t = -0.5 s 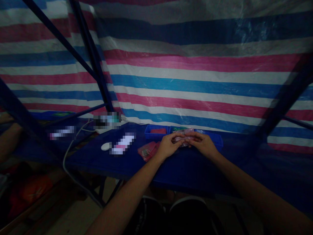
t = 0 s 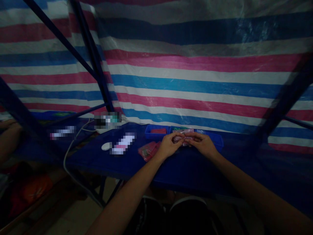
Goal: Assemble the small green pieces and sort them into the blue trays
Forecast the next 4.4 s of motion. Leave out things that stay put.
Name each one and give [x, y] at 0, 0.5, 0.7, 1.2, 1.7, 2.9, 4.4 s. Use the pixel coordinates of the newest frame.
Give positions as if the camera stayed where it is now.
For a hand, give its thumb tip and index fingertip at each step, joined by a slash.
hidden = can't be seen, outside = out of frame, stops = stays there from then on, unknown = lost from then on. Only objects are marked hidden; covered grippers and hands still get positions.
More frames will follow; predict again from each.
pink plastic bag of small parts: [185, 138] [185, 138] [185, 138] [185, 137] [185, 138] [195, 133] [182, 137]
right hand: [187, 141]/[186, 135] [188, 142]/[186, 136] [188, 141]/[186, 136] [188, 140]/[186, 134] [188, 141]/[186, 135] [199, 131]/[198, 123] [190, 138]/[186, 128]

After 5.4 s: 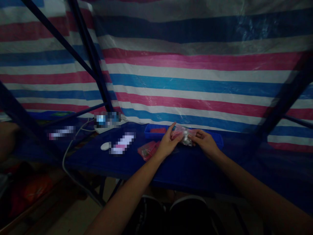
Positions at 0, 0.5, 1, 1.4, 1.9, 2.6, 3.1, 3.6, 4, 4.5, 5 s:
pink plastic bag of small parts: [184, 135] [163, 124] [162, 130] hidden hidden [158, 130] stops
small clear plastic bag: hidden [168, 145] [168, 145] [168, 145] [168, 146] [177, 146] [179, 145] [181, 143] [184, 141] stops
left hand: [182, 135]/[179, 124] [163, 125]/[163, 121] [160, 131]/[160, 129] [170, 127]/[164, 129] [171, 130]/[166, 131] [180, 134]/[182, 133] [179, 136]/[182, 136] [182, 138]/[184, 138] [183, 141]/[186, 136] [183, 140]/[185, 138] [183, 144]/[184, 143]
right hand: [190, 136]/[190, 133] [190, 134]/[190, 132] [187, 138]/[186, 136] [178, 153]/[173, 146] [177, 155]/[170, 149] [180, 150]/[174, 147] [182, 147]/[177, 145] [183, 146]/[181, 147] [187, 138]/[186, 136] stops

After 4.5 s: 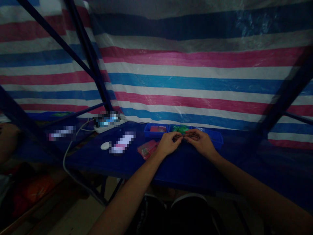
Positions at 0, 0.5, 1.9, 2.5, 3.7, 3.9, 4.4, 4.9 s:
left hand: [183, 138]/[184, 137] [182, 142]/[184, 142] [182, 135]/[185, 136] [185, 141]/[182, 135] [184, 138]/[184, 138] [183, 137]/[183, 135] [184, 137]/[184, 132] [182, 137]/[180, 131]

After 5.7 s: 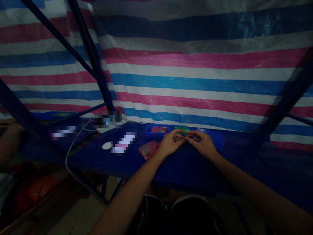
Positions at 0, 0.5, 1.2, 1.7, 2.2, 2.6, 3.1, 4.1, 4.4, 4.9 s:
small clear plastic bag: [184, 136] [199, 131] [200, 133] [200, 132] stops
left hand: [186, 141]/[184, 133] [185, 146]/[186, 142] [181, 145]/[186, 142] [185, 142]/[186, 133] [186, 142]/[185, 133] [185, 142]/[184, 134] [185, 143]/[184, 136] [185, 145]/[184, 138] [184, 143]/[184, 136] [186, 141]/[185, 134]
right hand: [188, 139]/[187, 134] [200, 128]/[199, 126] [201, 129]/[202, 133] [192, 137]/[190, 133] [189, 140]/[187, 137] [189, 140]/[188, 136] [188, 142]/[187, 138] [188, 145]/[187, 140] [188, 143]/[186, 139] [188, 139]/[187, 139]

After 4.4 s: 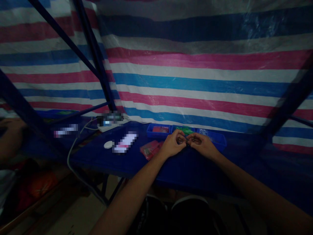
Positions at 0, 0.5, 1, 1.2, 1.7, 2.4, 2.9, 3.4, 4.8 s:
small clear plastic bag: [187, 141] [188, 140] [187, 140] [187, 140] [188, 142] [185, 140] [186, 139] [188, 139] [206, 131]
right hand: [189, 143]/[188, 139] [189, 140]/[189, 139] [189, 141]/[188, 139] [190, 140]/[188, 139] [189, 140]/[190, 139] [188, 143]/[187, 139] [189, 141]/[188, 138] [190, 139]/[192, 136] [208, 127]/[204, 124]

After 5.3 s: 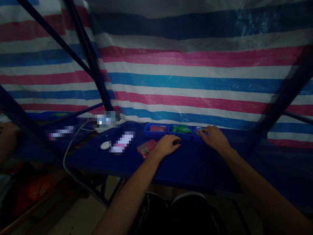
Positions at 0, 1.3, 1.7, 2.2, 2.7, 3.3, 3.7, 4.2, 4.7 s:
left hand: [181, 145]/[182, 141] [185, 140]/[186, 136] [183, 143]/[184, 135] [184, 144]/[183, 135] [184, 141]/[184, 134] [184, 141]/[185, 135] [184, 142]/[186, 134] [183, 143]/[185, 133] [184, 142]/[185, 136]
right hand: [199, 132]/[200, 134] [188, 138]/[188, 133] [186, 142]/[186, 135] [186, 144]/[185, 136] [187, 140]/[186, 135] stops

